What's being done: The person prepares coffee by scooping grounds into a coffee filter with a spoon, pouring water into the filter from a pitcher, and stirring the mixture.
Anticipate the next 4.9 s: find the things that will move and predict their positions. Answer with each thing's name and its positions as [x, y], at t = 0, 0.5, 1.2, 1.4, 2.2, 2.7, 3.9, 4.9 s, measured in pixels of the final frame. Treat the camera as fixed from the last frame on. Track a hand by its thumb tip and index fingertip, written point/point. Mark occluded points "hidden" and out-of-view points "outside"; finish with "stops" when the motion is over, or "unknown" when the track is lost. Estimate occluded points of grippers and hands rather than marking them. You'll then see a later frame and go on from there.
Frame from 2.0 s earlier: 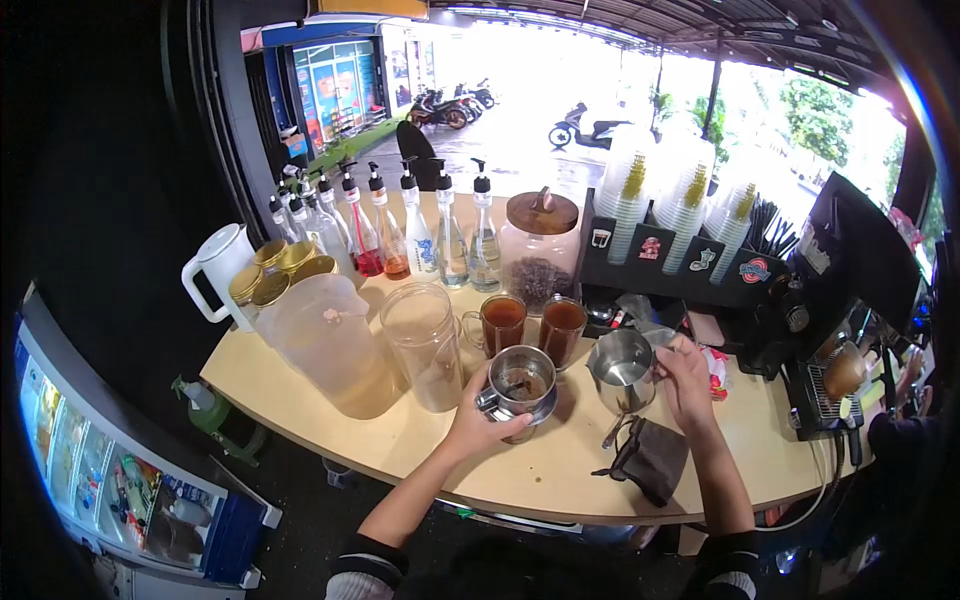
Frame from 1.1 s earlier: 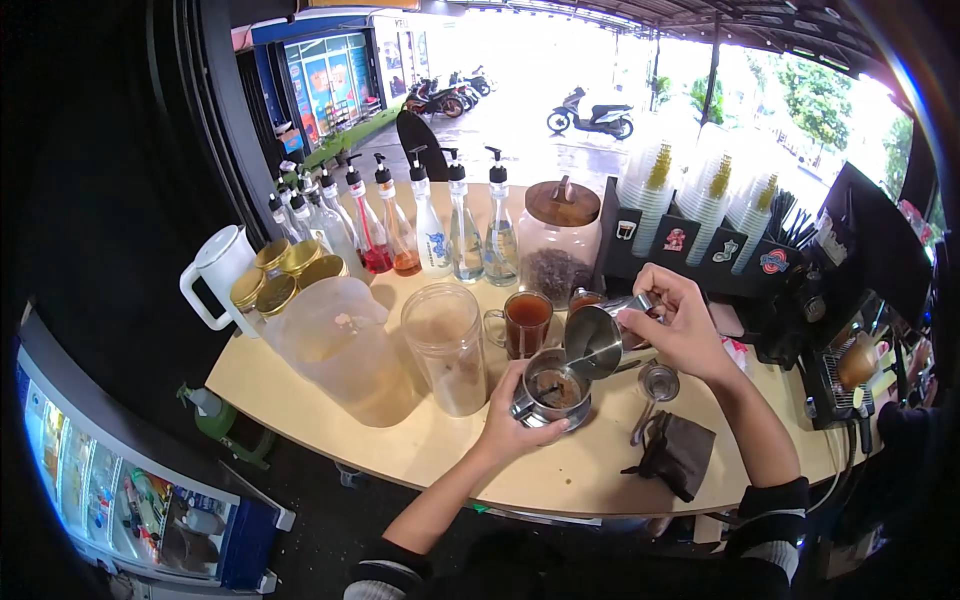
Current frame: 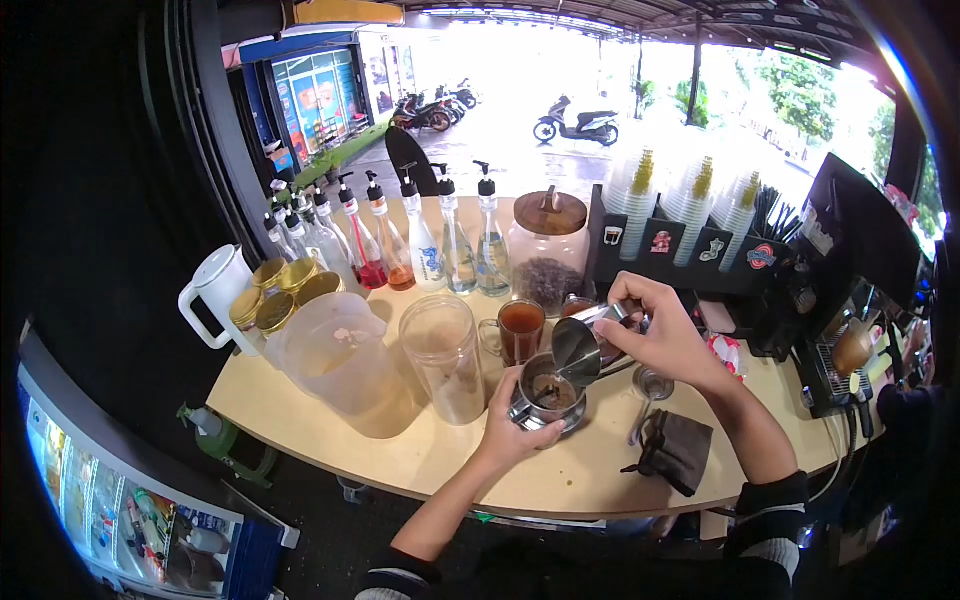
small stainless steel pitcher: [586, 345] [584, 347] [595, 347] [596, 343] [586, 335] [637, 361] [607, 409] [607, 409]
metal spoon: [639, 421] [639, 421] [639, 421] [639, 421] [639, 421] [639, 421] hidden [583, 392]
right hand: [599, 328]/[621, 317] [595, 330]/[619, 323] [610, 329]/[628, 318] [610, 325]/[631, 311] [602, 313]/[624, 302] [660, 335]/[672, 337] [661, 412]/[657, 408] [593, 379]/[589, 371]

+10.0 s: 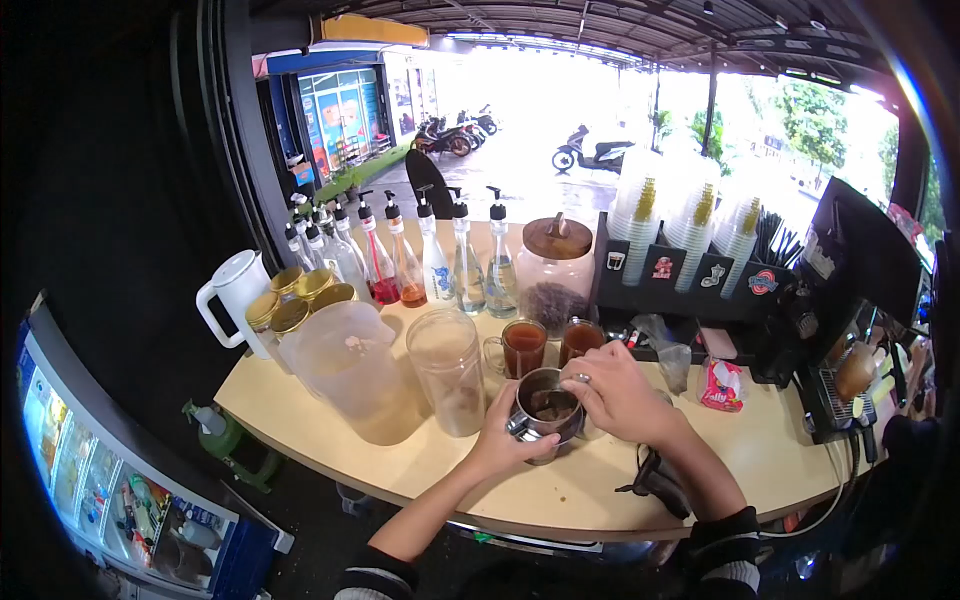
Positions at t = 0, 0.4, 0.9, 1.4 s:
left hand: [556, 438]/[537, 385] [555, 438]/[536, 385] [555, 435]/[536, 380] [551, 438]/[520, 365]

